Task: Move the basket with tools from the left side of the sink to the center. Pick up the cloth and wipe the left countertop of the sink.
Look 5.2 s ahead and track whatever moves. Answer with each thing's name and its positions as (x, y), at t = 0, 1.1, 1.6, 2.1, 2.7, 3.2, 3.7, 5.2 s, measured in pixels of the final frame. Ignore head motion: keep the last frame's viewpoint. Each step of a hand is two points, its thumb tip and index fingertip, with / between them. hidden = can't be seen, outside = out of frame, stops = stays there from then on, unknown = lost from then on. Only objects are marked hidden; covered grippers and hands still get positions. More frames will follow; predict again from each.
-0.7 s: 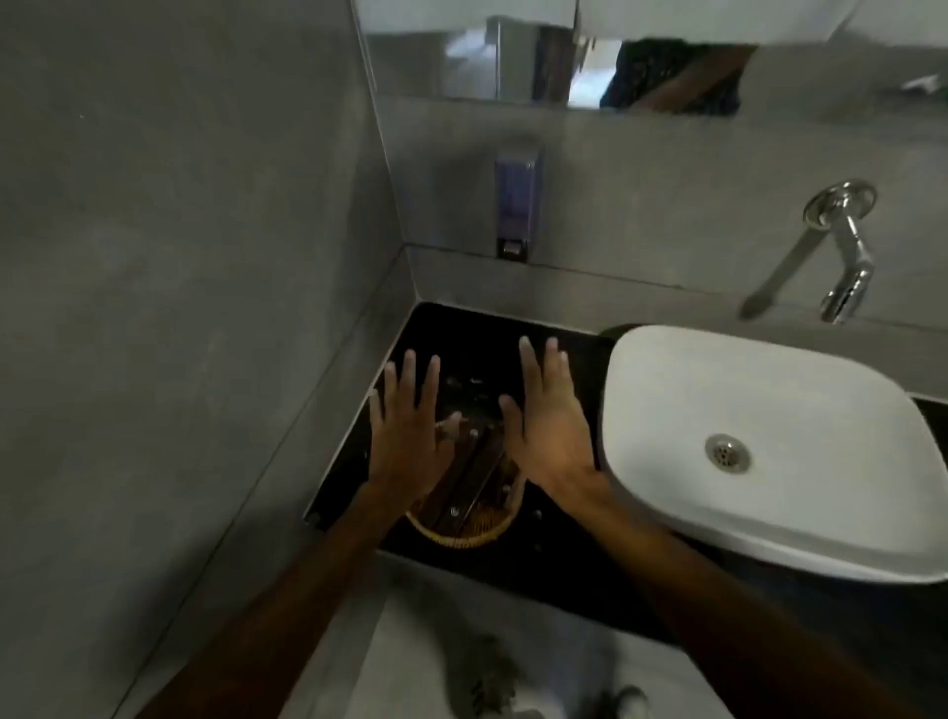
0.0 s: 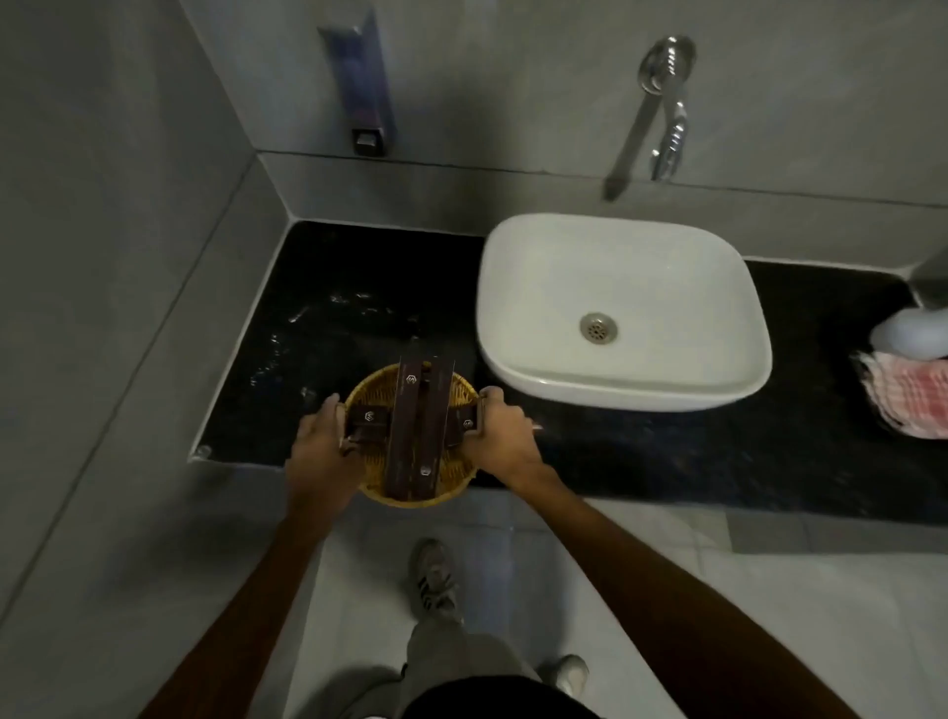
round wicker basket with tools: (413, 433) (591, 463) stops
red and white checked cloth: (910, 393) (910, 393) (895, 389) (870, 341) (437, 404) (438, 430) (437, 356) (353, 301)
left hand: (376, 439)/(345, 404) (797, 426)/(783, 375) (894, 405)/(868, 366) (878, 314)/(885, 338) (400, 398)/(405, 383) (372, 382)/(358, 357) (372, 380)/(359, 355) (374, 322)/(357, 281)
right hand: (478, 441)/(489, 409) (836, 428)/(869, 399) (922, 393)/outside (918, 333)/(916, 312) (461, 389)/(480, 363) (402, 413)/(465, 407) (388, 348)/(448, 331) (408, 343)/(433, 315)

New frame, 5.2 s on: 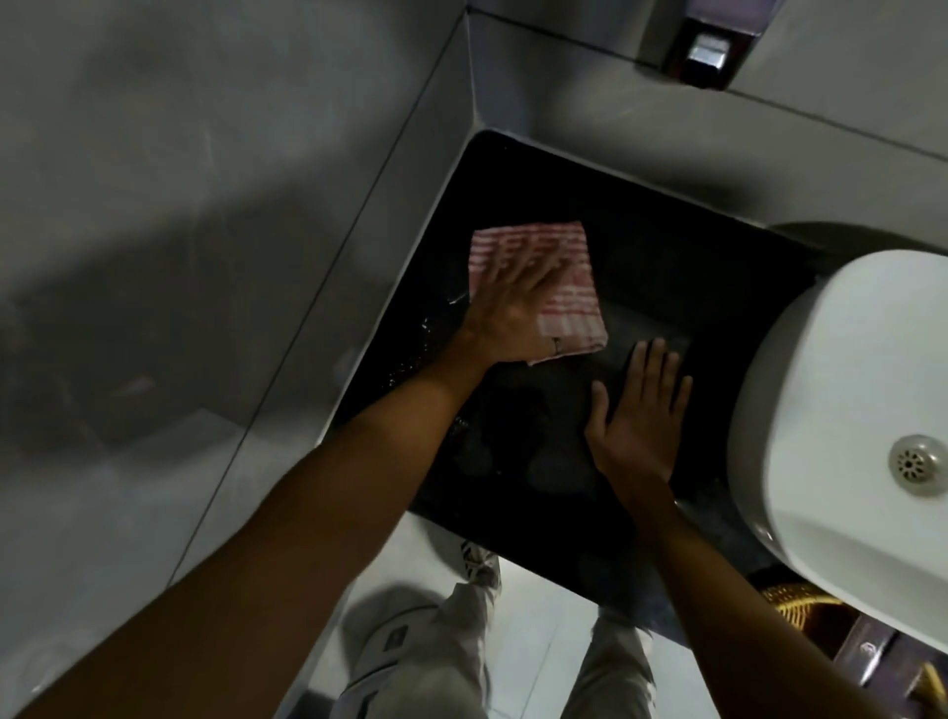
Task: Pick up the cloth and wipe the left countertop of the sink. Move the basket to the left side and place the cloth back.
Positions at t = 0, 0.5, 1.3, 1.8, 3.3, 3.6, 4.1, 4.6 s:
round wicker basket with tools: (852, 652) (852, 652) (852, 652) (852, 652) (827, 704) (748, 679) (512, 493) (499, 452)
red and white checked cloth: (539, 289) (424, 356) (466, 481) (535, 579) (549, 355) (549, 355) (549, 355) (551, 326)
left hand: (565, 341)/(556, 266) (485, 366)/(424, 330) (533, 521)/(496, 469) (555, 633)/(561, 595) outside/(783, 640) (685, 681)/(666, 589) (436, 486)/(439, 411) (495, 315)/(457, 285)
right hand: (605, 386)/(652, 351) (606, 385)/(652, 350) (598, 397)/(643, 355) (604, 491)/(595, 466) outside outside/(848, 668) (556, 552)/(603, 500) (612, 368)/(610, 386)

